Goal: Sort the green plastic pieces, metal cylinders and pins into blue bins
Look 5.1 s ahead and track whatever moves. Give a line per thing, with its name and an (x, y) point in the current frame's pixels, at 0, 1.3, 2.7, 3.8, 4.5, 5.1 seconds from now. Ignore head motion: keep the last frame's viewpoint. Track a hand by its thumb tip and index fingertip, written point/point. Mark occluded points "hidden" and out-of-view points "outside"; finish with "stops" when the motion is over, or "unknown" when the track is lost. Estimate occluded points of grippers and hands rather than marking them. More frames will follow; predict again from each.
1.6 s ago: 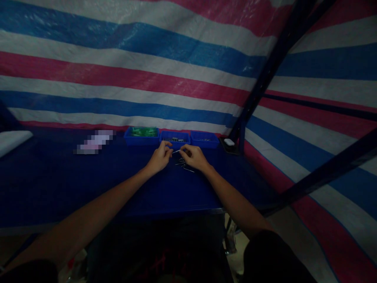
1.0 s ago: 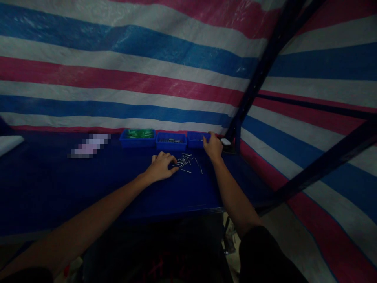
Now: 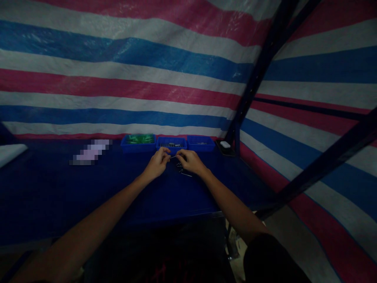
left hand: (169, 156)/(170, 153) (172, 154)/(173, 156) (169, 160)/(169, 162) (165, 151)/(165, 157) (169, 167)/(169, 165) (171, 162)/(171, 159)
right hand: (176, 156)/(175, 158) (177, 158)/(177, 150) (186, 151)/(183, 158) (170, 153)/(172, 158) (187, 153)/(187, 154) (181, 162)/(175, 161)

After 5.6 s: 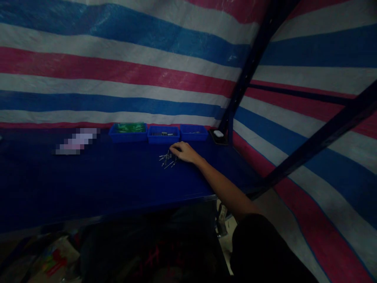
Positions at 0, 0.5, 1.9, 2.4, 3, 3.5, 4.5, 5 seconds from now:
thin metal pin: hidden hidden hidden hidden (167, 150) (188, 126) hidden hidden
right hand: (172, 150)/(170, 152) (171, 149)/(171, 154) (191, 131)/(191, 130) (176, 146)/(175, 148) (171, 150)/(169, 144) (191, 130)/(193, 129) (169, 150)/(168, 149) (193, 130)/(195, 130)

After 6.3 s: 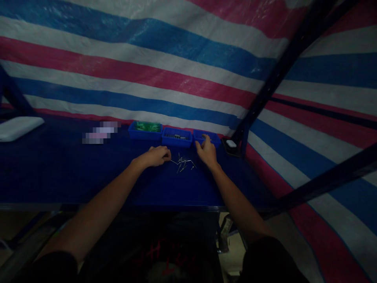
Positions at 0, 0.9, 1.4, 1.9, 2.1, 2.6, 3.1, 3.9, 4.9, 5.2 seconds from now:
thin metal pin: (174, 162) (178, 149) hidden hidden hidden hidden hidden hidden hidden hidden
thin metal pin: hidden hidden (178, 155) (177, 149) (177, 148) (206, 131) hidden hidden hidden hidden
left hand: (169, 159)/(169, 160) (174, 148)/(175, 153) (175, 153)/(174, 153) (175, 146)/(174, 152) (175, 144)/(174, 152) (182, 152)/(180, 153) (176, 153)/(176, 154) (178, 163)/(176, 159) (177, 147)/(177, 146) (177, 158)/(181, 157)
right hand: (196, 142)/(201, 136) (182, 148)/(182, 150) (204, 144)/(205, 136) (181, 151)/(180, 149) (181, 149)/(181, 149) (202, 135)/(201, 134) (188, 145)/(187, 144) (210, 136)/(210, 134) (182, 149)/(181, 148) (199, 133)/(198, 134)

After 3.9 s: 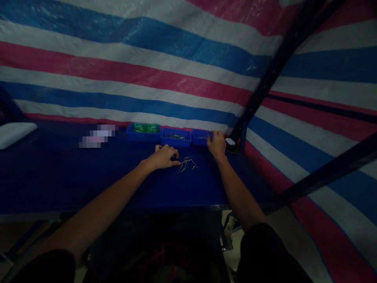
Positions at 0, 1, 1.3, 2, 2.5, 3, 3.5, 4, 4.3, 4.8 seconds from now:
thin metal pin: hidden hidden hidden (178, 149) (188, 136) hidden hidden hidden hidden hidden
thin metal pin: hidden hidden hidden hidden hidden (182, 156) (179, 147) (201, 138) hidden hidden
thin metal pin: hidden hidden hidden hidden hidden hidden hidden (186, 156) (178, 148) (177, 145)
left hand: (179, 163)/(176, 159) (177, 147)/(177, 146) (177, 159)/(181, 157) (175, 147)/(176, 144) (180, 149)/(179, 149) (177, 155)/(177, 157) (176, 146)/(175, 152) (182, 155)/(183, 155) (172, 146)/(173, 149) (171, 139)/(173, 145)
right hand: (209, 135)/(210, 133) (182, 149)/(181, 149) (199, 132)/(197, 133) (180, 150)/(180, 150) (192, 137)/(191, 138) (187, 145)/(187, 143) (184, 147)/(182, 147) (203, 139)/(204, 137) (183, 150)/(183, 145) (181, 150)/(181, 147)

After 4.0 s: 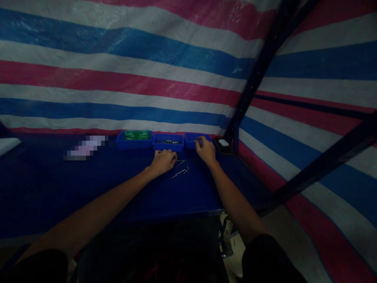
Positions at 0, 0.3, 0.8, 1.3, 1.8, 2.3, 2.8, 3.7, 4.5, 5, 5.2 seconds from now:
thin metal pin: (180, 161) (170, 153) (169, 151) (195, 136) hidden hidden hidden hidden hidden hidden hidden
thin metal pin: hidden hidden hidden hidden (179, 165) (178, 163) (170, 155) (198, 142) hidden hidden hidden
thin metal pin: hidden hidden hidden hidden hidden (188, 169) (187, 169) (186, 169) (171, 154) (178, 144) hidden
left hand: (176, 160)/(176, 160) (165, 152)/(166, 155) (163, 145)/(165, 151) (179, 164)/(178, 162) (173, 164)/(174, 164) (173, 161)/(173, 164) (166, 149)/(166, 154) (177, 172)/(179, 171) (167, 155)/(171, 153) (173, 156)/(172, 153) (175, 178)/(174, 173)
right hand: (196, 142)/(197, 140) (176, 155)/(176, 150) (173, 156)/(173, 152) (200, 138)/(199, 136) (180, 149)/(180, 148) (178, 152)/(178, 149) (175, 157)/(175, 156) (205, 140)/(207, 138) (174, 158)/(173, 154) (186, 145)/(185, 146) (202, 139)/(204, 139)

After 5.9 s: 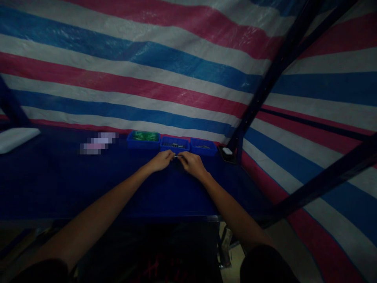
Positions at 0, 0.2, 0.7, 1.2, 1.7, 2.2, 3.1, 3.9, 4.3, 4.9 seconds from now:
blue bin of metal cylinders: (175, 145) (175, 145) (175, 145) (175, 145) (175, 145) (175, 145) (176, 144) (172, 149) (170, 152) (166, 153)
blue bin of metal pins: (204, 147) (204, 147) (204, 147) (204, 147) (204, 147) (204, 147) (200, 145) (209, 154) (206, 153) (200, 150)
thin metal pin: (176, 156) (184, 146) hidden hidden hidden hidden hidden hidden hidden hidden
thin metal pin: (189, 174) (189, 174) (192, 171) (179, 156) (202, 147) hidden hidden hidden hidden hidden
thin metal pin: (199, 166) (199, 166) (199, 166) (199, 166) (199, 166) (191, 161) hidden hidden hidden hidden
left hand: (174, 153)/(173, 160) (178, 154)/(178, 163) (186, 169)/(185, 171) (177, 153)/(177, 160) (198, 168)/(195, 165) (189, 164)/(189, 163) (179, 155)/(180, 151) (167, 158)/(164, 148) (164, 170)/(163, 167) (154, 169)/(153, 167)
right hand: (179, 159)/(176, 157) (189, 148)/(187, 149) (194, 150)/(193, 152) (182, 157)/(181, 157) (203, 144)/(208, 138) (189, 149)/(187, 151) (203, 143)/(205, 140) (218, 159)/(218, 159) (219, 149)/(219, 147) (206, 151)/(214, 145)

